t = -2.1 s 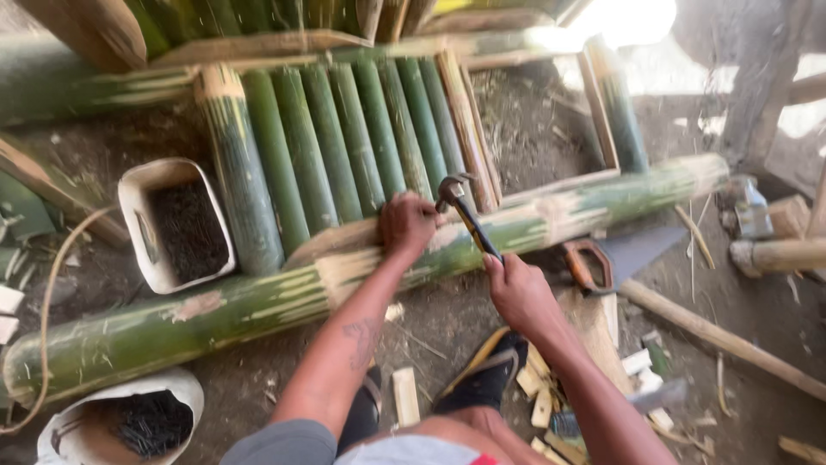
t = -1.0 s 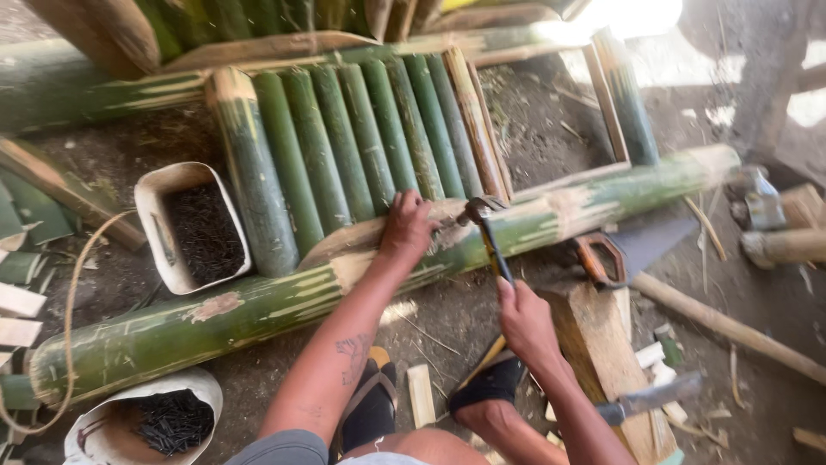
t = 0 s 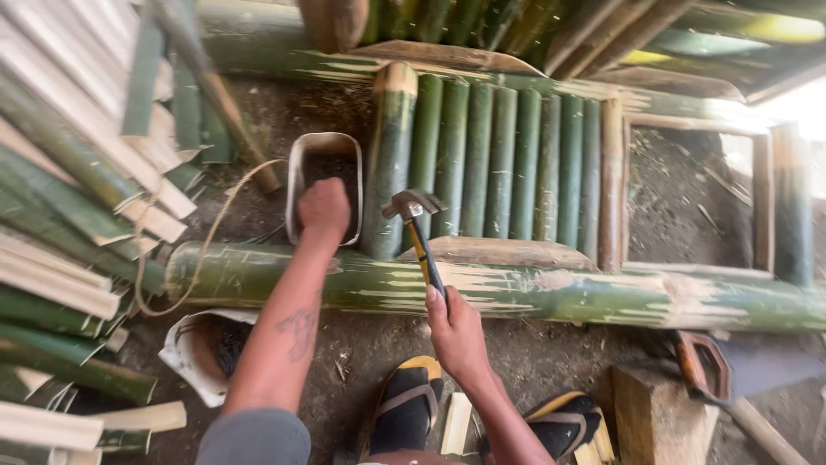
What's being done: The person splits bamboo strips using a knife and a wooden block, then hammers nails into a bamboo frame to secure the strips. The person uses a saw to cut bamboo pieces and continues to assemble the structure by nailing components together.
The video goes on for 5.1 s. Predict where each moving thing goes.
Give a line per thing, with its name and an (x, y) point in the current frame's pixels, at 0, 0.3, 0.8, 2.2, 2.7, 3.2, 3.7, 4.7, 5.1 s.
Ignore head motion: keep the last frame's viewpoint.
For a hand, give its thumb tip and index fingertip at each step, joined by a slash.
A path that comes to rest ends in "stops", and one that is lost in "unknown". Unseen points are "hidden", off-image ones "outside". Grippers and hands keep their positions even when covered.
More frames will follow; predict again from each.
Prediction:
claw hammer with yellow and black handle: (423, 253) (488, 275) (529, 295) (523, 278) (571, 330) (535, 390) stops
hand saw with orange handle: (749, 364) (749, 364) (749, 364) (749, 364) (749, 364) (749, 364) (761, 382) (824, 267) (790, 275)
long dry bamboo strip: (768, 433) (768, 433) (768, 433) (768, 433) (768, 433) (768, 433) (768, 433) outside (664, 398)
left hand: (334, 189)/(339, 193) (334, 192)/(333, 194) (502, 234)/(499, 237) (489, 244)/(495, 233) (510, 254)/(517, 238) (643, 406)/(675, 409) (674, 344)/(671, 340) (657, 367)/(662, 351) (401, 243)/(415, 228)
right hand: (431, 288)/(437, 307) (492, 311)/(495, 329) (530, 332)/(530, 349) (534, 313)/(531, 334) (560, 359)/(566, 360) (661, 405)/(673, 399) (660, 366)/(692, 351) (770, 306)/(800, 296) (715, 311)/(723, 327)

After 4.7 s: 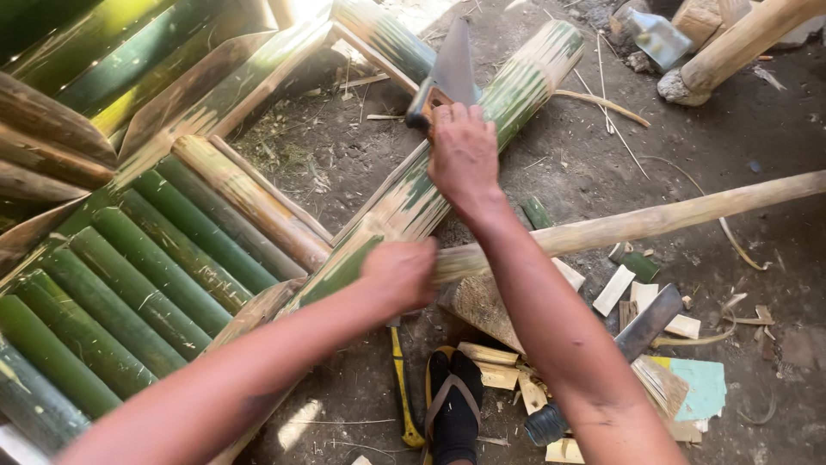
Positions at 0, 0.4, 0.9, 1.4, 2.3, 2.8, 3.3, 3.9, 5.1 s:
hand saw with orange handle: (448, 75) (444, 101) (445, 107) (445, 107) (445, 107) (445, 107) (445, 107) (507, 161) (457, 262)
long dry bamboo strip: (619, 225) (463, 296) (377, 184) (282, 132) (279, 127) (303, 103) (321, 114) (328, 145) (364, 260)
left hand: (419, 284)/(416, 265) (124, 437)/(125, 410) (45, 445)/(25, 451) (69, 248)/(28, 232) (70, 256)/(38, 242) (176, 133)/(141, 128) (213, 145)/(156, 138) (331, 168)/(282, 190) (252, 415)/(189, 427)
right hand: (439, 148)/(440, 123) (417, 193)/(450, 187) (320, 231)/(322, 197) (219, 112)/(249, 103) (188, 135)/(220, 138) (166, 127)/(182, 128) (211, 125)/(219, 129) (525, 247)/(538, 237) (485, 411)/(487, 415)

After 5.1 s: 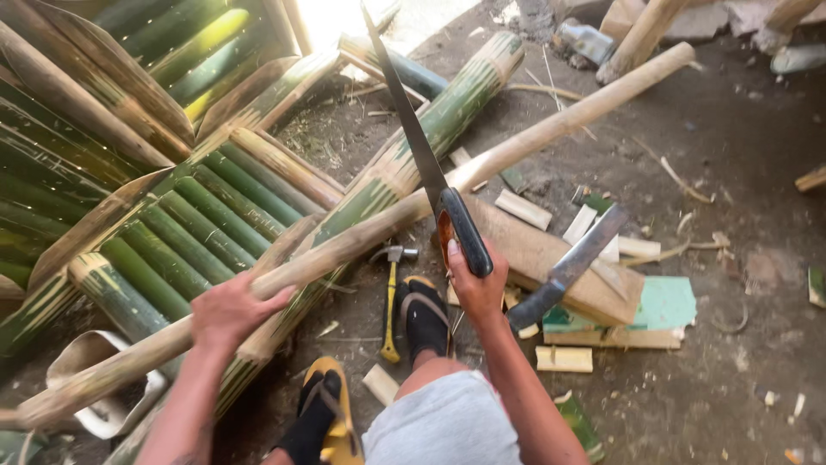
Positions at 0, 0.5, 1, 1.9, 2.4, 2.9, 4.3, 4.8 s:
hand saw with orange handle: (430, 168) (475, 220) (458, 225) (457, 215) (460, 239) (477, 282) (462, 241) (451, 206)
long dry bamboo strip: (374, 230) (521, 197) (531, 183) (532, 167) (526, 172) (522, 167) (514, 159) (527, 171)
left hand: (294, 291)/(250, 304) (459, 235)/(421, 233) (453, 232)/(425, 228) (446, 224)/(420, 237) (445, 226)/(417, 241) (435, 207)/(422, 240) stops
right hand: (451, 244)/(454, 251) (484, 301)/(484, 298) (471, 299)/(469, 297) (469, 282)/(473, 292) (473, 306)/(475, 312) (496, 365)/(497, 361) (479, 328)/(478, 331) (463, 279)/(465, 275)

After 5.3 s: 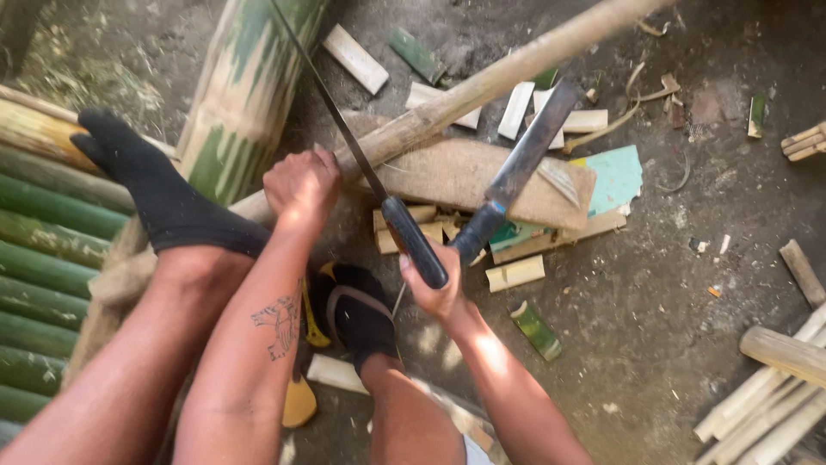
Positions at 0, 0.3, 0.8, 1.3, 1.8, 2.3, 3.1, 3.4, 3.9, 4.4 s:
hand saw with orange handle: (364, 165) (379, 192) (313, 124) (215, 31) stops
machete with dark handle: (516, 171) (516, 171) (516, 171) (516, 171) (516, 171) (518, 180) (448, 300) (456, 259) (438, 223) (422, 224)
long dry bamboo strip: (407, 132) (417, 122) (420, 139) (354, 136) (540, 99) (602, 5) stops
short cut bamboo strip: hidden hidden hidden hidden (271, 130) (240, 145) (407, 262) (430, 269) (417, 260) (403, 223)
left hand: (322, 144)/(320, 182) (320, 138)/(321, 181) (304, 201)/(294, 178) (297, 185)/(281, 184) (280, 167)/(261, 158) (295, 154)/(265, 142) (373, 261)/(361, 252) (407, 270)/(382, 275) (388, 249)/(351, 253) (353, 213)/(325, 215)
right hand: (411, 267)/(415, 274) (431, 311)/(431, 309) (378, 233)/(387, 226) (398, 69)/(424, 32) (389, 187)/(416, 183) (467, 198)/(520, 179) (435, 330)/(450, 297) (431, 334)/(452, 300) (426, 317)/(447, 296) (424, 305)/(436, 280)

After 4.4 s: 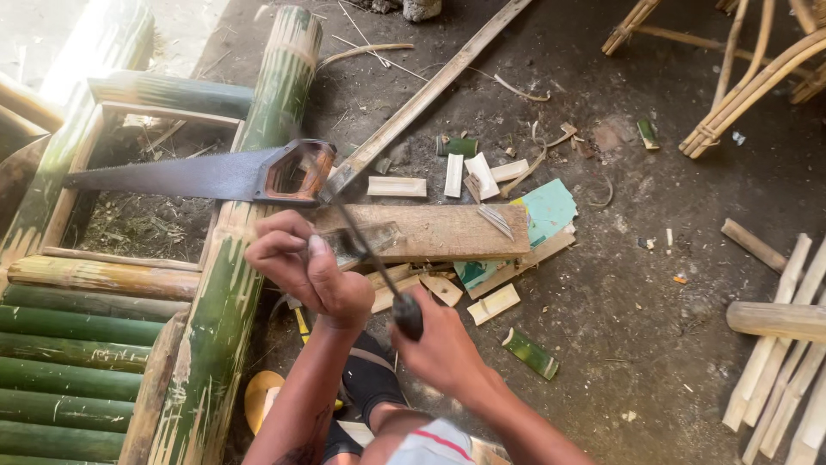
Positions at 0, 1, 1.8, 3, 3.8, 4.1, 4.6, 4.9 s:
machete with dark handle: (364, 248) (353, 221) (388, 228) (400, 258) (410, 235) (414, 257) (399, 296) (410, 255)
short cut bamboo strip: (346, 245) (339, 216) (359, 247) (321, 232) (344, 262) (323, 267) (322, 272) (323, 262)
left hand: (315, 246)/(296, 248) (314, 208)/(300, 209) (341, 250)/(322, 243) (273, 235)/(253, 220) (276, 266)/(294, 254) (234, 290)/(283, 273) (246, 287)/(299, 289) (199, 247)/(285, 218)
right hand: (397, 324)/(404, 303) (396, 305)/(403, 288) (414, 324)/(420, 300) (405, 299)/(412, 281) (413, 306)/(423, 295) (420, 325)/(428, 304) (407, 344)/(417, 331) (422, 309)/(435, 311)

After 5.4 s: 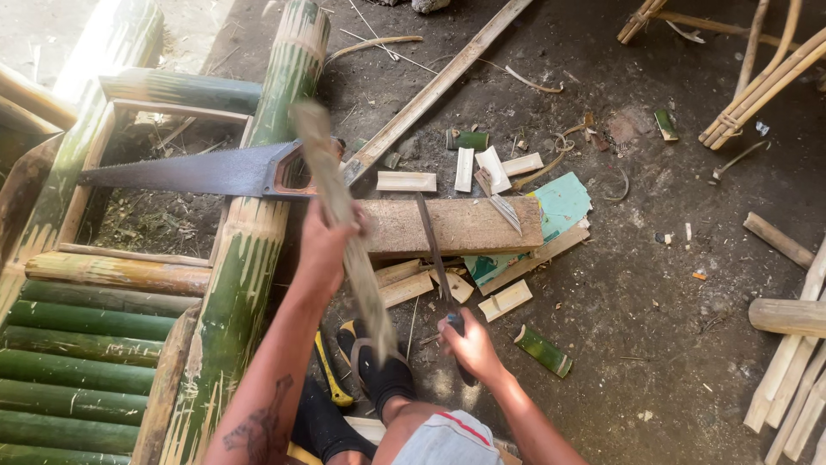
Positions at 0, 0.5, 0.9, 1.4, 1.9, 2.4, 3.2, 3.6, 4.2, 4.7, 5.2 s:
machete with dark handle: (440, 278) (425, 302) (375, 251) (310, 258) (403, 243) (391, 280) (417, 256) (348, 249) (120, 291) (134, 263) (133, 264)
short cut bamboo strip: (346, 232) (334, 231) (350, 256) (358, 251) (351, 258) (345, 267) (324, 242) (120, 342) (76, 371) (18, 365) (12, 366)
left hand: (354, 225)/(347, 201) (279, 220)/(274, 200) (298, 262)/(289, 264) (285, 260)/(276, 266) (300, 258)/(290, 234) (307, 292)/(295, 280) (371, 221)/(355, 205) (168, 299)/(113, 287) (52, 342)/(45, 338) (47, 320)/(24, 317) (39, 324)/(13, 325)
right hand: (442, 323)/(444, 323) (421, 324)/(433, 320) (399, 323)/(413, 312) (393, 325)/(402, 310) (415, 288)/(426, 288) (398, 316)/(406, 306) (419, 288)/(427, 300) (367, 303)/(377, 306) (152, 311)/(173, 307) (159, 290)/(182, 296) (156, 290)/(179, 296)

